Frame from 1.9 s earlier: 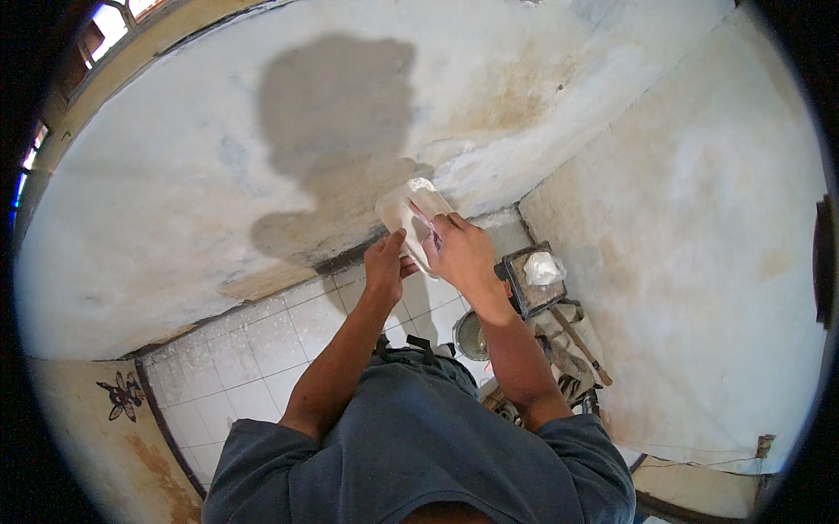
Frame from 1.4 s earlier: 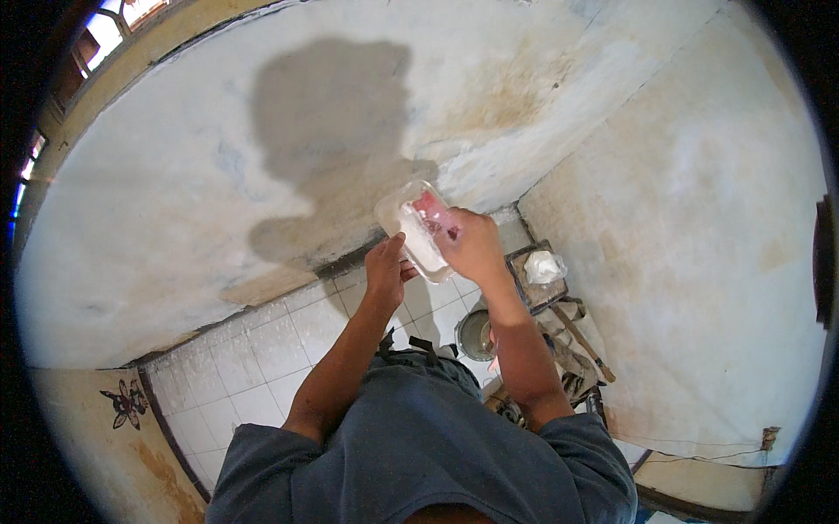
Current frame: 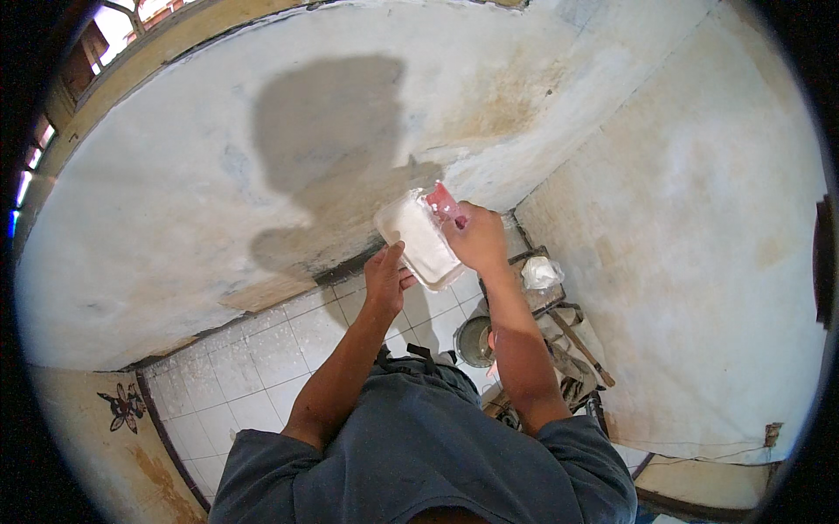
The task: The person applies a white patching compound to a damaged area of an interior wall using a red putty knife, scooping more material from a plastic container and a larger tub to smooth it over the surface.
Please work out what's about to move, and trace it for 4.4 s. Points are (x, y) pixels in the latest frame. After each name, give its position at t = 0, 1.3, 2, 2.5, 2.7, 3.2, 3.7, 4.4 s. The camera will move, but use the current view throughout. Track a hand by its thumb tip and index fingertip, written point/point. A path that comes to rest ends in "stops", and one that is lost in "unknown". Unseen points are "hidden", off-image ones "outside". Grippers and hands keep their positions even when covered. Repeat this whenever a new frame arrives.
clear plastic container of white compound: (419, 240) (409, 234) (408, 235) (410, 237) (410, 235) (413, 222) (412, 232) (414, 234)
red putty knife: (442, 208) (422, 221) (424, 214) (437, 205) (428, 214) (406, 233) (420, 223) (435, 209)
right hand: (448, 221)/(454, 218) (429, 236)/(436, 234) (428, 230)/(429, 223) (443, 219)/(450, 216) (433, 228)/(439, 221) (418, 250)/(424, 241) (430, 239)/(434, 234) (440, 224)/(442, 218)

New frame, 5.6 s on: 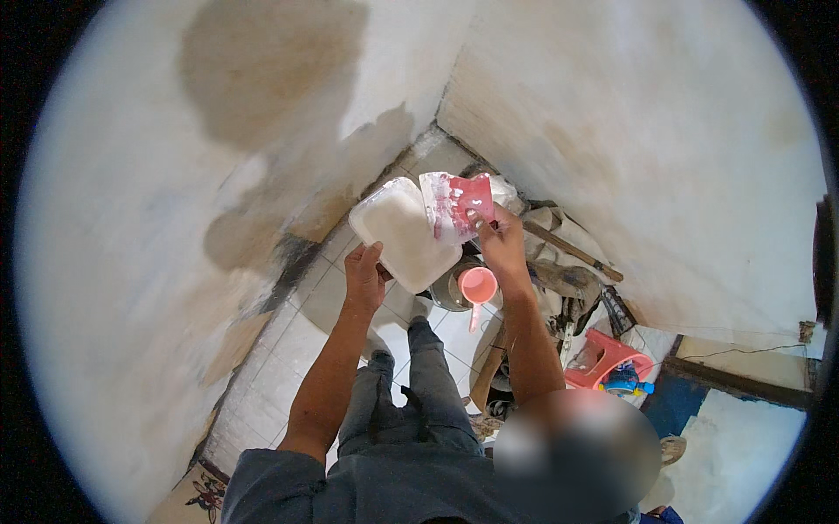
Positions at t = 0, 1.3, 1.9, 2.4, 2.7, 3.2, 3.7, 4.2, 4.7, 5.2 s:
clear plastic container of white compound: (405, 234) (446, 207) (449, 209) (444, 211) (451, 206) (456, 205) (449, 206) stops
red putty knife: (459, 204) (504, 210) (498, 215) (497, 215) (508, 219) (493, 203) (517, 218) (500, 216) (497, 222) (506, 208)
left hand: (379, 243)/(387, 236) (429, 208)/(430, 206) (433, 212)/(434, 209) (429, 214)/(429, 212) (438, 211)/(436, 208) (445, 210)/(447, 209) (433, 211)/(436, 210) (427, 217)/(427, 214) (426, 215)/(427, 214) (432, 212)/(434, 211)
right hand: (474, 218)/(469, 212) (504, 211)/(502, 213) (497, 216)/(496, 215) (497, 216)/(497, 213) (511, 224)/(509, 222) (497, 211)/(499, 211) (522, 219)/(518, 218) (499, 218)/(496, 220) (498, 224)/(498, 226) (516, 210)/(511, 210)

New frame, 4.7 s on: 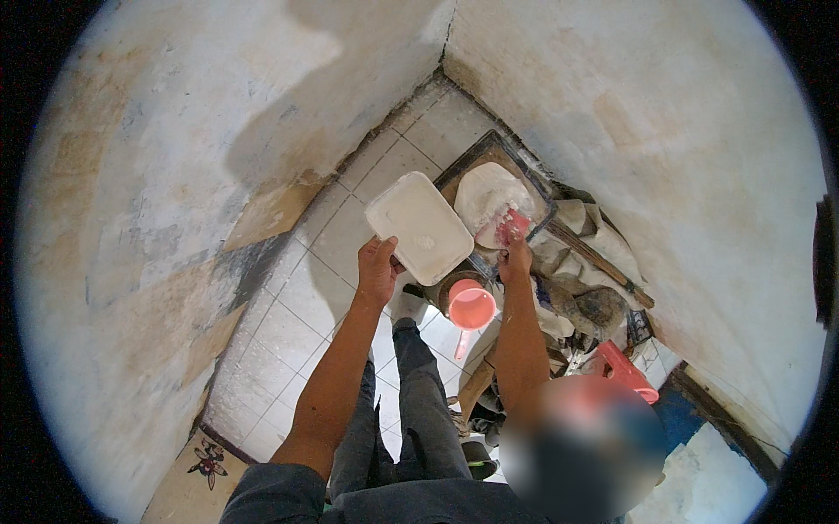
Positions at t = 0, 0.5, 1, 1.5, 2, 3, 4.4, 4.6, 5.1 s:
clear plastic container of white compound: (419, 228) (424, 231) (391, 252) (276, 285) (213, 292) (154, 281) (171, 319) (172, 319) (185, 318)
red putty knife: (510, 227) (515, 251) (409, 264) (224, 323) (111, 318) (33, 276) (52, 310) (58, 333) (67, 316)
left hand: (392, 237)/(398, 229) (397, 240)/(404, 233) (357, 266)/(372, 255) (238, 302)/(268, 287) (171, 311)/(205, 288) (124, 293)/(150, 270) (130, 313)/(159, 295) (133, 315)/(159, 297) (141, 314)/(172, 294)
right hand: (512, 230)/(511, 231) (529, 260)/(523, 253) (438, 285)/(455, 270) (272, 368)/(270, 326) (172, 399)/(178, 376) (70, 361)/(80, 350) (73, 369)/(75, 333) (79, 389)/(81, 352) (93, 377)/(96, 335)

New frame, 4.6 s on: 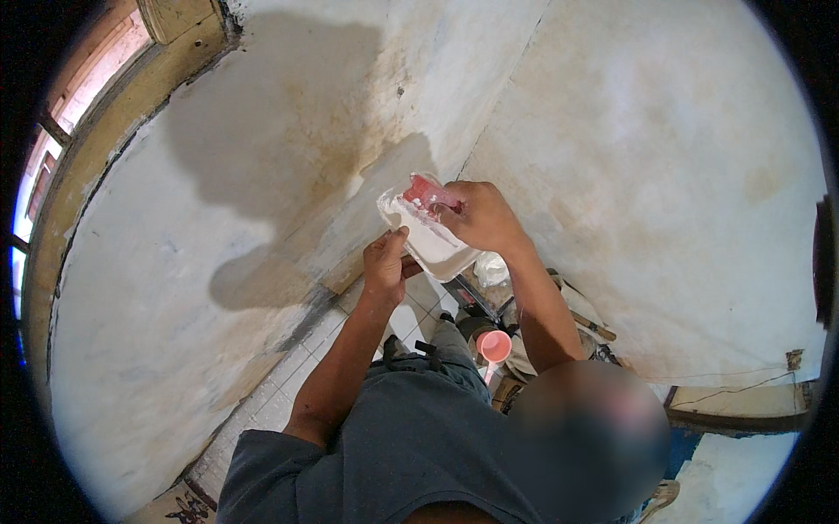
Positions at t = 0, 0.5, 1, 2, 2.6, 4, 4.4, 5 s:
clear plastic container of white compound: (429, 232) (433, 234) (434, 234) (437, 220) (441, 210) (439, 193) (437, 190) (430, 191)
red putty knife: (429, 198) (434, 197) (432, 202) (438, 189) (441, 173) (434, 148) (435, 157) (430, 169)
left hand: (403, 229)/(410, 230) (407, 230)/(414, 232) (409, 230)/(416, 231) (410, 222)/(417, 221) (415, 213)/(418, 212) (417, 207)/(421, 204) (418, 202)/(420, 199) (419, 198)/(421, 196)
right hand: (444, 210)/(446, 205) (447, 212)/(450, 205) (449, 214)/(453, 207) (452, 203)/(455, 196) (457, 179)/(465, 176) (447, 153)/(455, 148) (450, 163)/(453, 161) (445, 176)/(449, 173)

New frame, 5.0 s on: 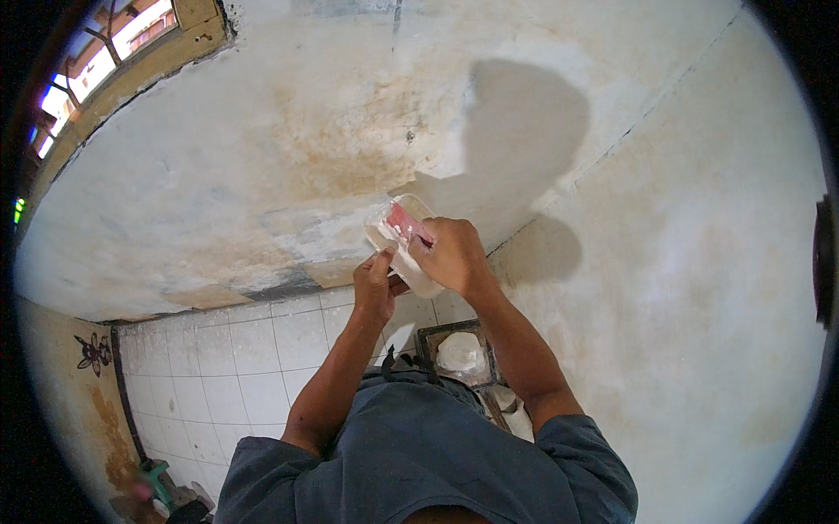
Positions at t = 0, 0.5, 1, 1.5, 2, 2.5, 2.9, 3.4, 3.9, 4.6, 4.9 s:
clear plastic container of white compound: (409, 248) (414, 245) (414, 244) (395, 248) (386, 252) (386, 250) (390, 252) (394, 253) stops
red putty knife: (405, 227) (419, 216) (431, 219) (414, 222) (415, 222) (410, 231) (399, 237) (404, 234) (417, 222) (413, 226) (394, 237)
left hand: (390, 248)/(400, 248) (390, 245)/(399, 244) (379, 241)/(391, 235) (350, 244)/(389, 219) (344, 249)/(376, 226) (349, 243)/(385, 216) (347, 248)/(386, 224) (357, 243)/(393, 222) (363, 245)/(399, 224) stops
right hand: (414, 242)/(425, 241) (427, 226)/(438, 225) (443, 218)/(442, 223) (428, 223)/(427, 222) (423, 226)/(434, 231) (418, 232)/(426, 238) (407, 245)/(415, 248) (414, 243)/(425, 243) (423, 234)/(432, 233) (421, 240)/(427, 240) (408, 260)/(415, 256)

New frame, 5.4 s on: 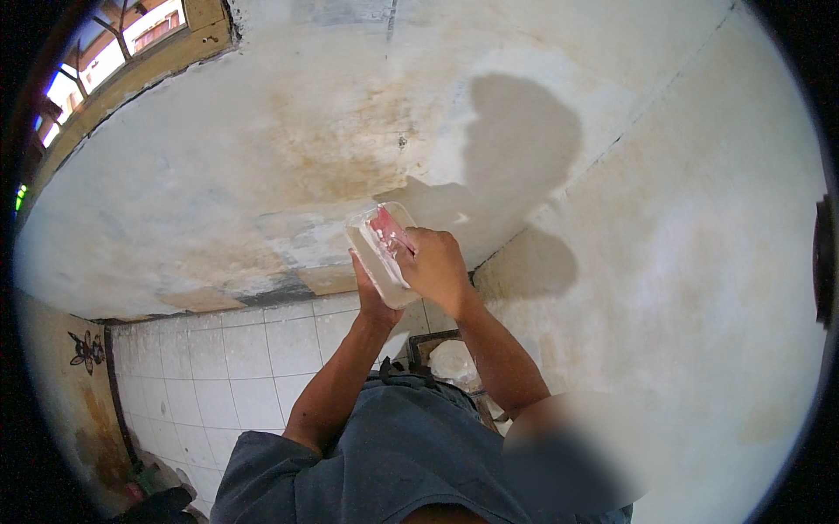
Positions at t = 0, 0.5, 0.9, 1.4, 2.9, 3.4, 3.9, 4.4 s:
clear plastic container of white compound: (387, 255) (383, 257) (373, 258) (322, 251) (249, 278) (261, 279) (258, 277) (253, 274)
red putty knife: (388, 234) (391, 241) (386, 223) (292, 271) (293, 251) (317, 225) (292, 238) (260, 261)
left hand: (354, 249)/(384, 227) (351, 249)/(382, 227) (335, 256)/(367, 230) (284, 265)/(315, 239) (217, 268)/(250, 244) (227, 271)/(257, 251) stops
right hand: (397, 250)/(405, 248) (398, 250)/(406, 249) (392, 239)/(398, 235) (309, 283)/(316, 277) (304, 250)/(310, 244) (331, 230)/(329, 229) (303, 233)/(308, 229) (264, 261)/(279, 255)

